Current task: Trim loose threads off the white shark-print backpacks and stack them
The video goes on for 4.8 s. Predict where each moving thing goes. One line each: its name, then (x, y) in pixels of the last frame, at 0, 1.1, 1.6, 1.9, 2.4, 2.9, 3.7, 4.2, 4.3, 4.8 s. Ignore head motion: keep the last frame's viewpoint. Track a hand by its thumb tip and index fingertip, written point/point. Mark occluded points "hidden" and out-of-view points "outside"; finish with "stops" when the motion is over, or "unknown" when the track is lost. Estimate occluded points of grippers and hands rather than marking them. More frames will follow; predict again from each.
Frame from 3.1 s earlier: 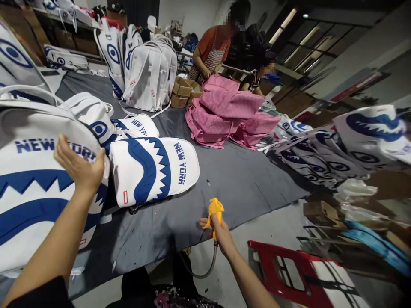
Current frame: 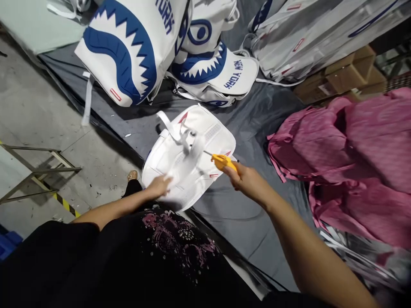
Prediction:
white shark-print backpack: hidden (201, 141) (204, 139) (207, 140) (210, 137) (207, 137) (208, 138) (212, 134) (210, 136) (210, 137)
orange thread-trimming tool with cord: (223, 162) (256, 189) (224, 201) (202, 191) (207, 190) (211, 201) (183, 208) (176, 220) (180, 206) (181, 201)
right hand: (223, 165)/(224, 171) (264, 189)/(257, 193) (226, 209)/(226, 208) (204, 199)/(206, 200) (205, 192)/(207, 196) (214, 204)/(208, 208) (183, 213)/(183, 215) (174, 224)/(174, 224) (176, 214)/(178, 215) (178, 207)/(180, 208)

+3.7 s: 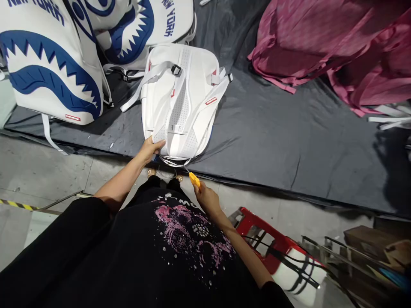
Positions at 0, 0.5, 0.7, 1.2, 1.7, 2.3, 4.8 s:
white shark-print backpack: (181, 103) (183, 96) (183, 99) (183, 100) (168, 111) stops
orange thread-trimming tool with cord: (195, 181) (193, 193) (189, 180) (188, 175) (200, 178) (339, 212) outside
left hand: (167, 142)/(162, 138) (151, 145)/(150, 150) (149, 148)/(150, 152) (148, 150)/(152, 152) (166, 169)/(164, 166) (383, 222)/(338, 196) outside
right hand: (196, 184)/(198, 186) (191, 198)/(193, 198) (188, 188)/(191, 189) (186, 182)/(190, 182) (193, 183)/(201, 174) (391, 279)/(396, 264) outside

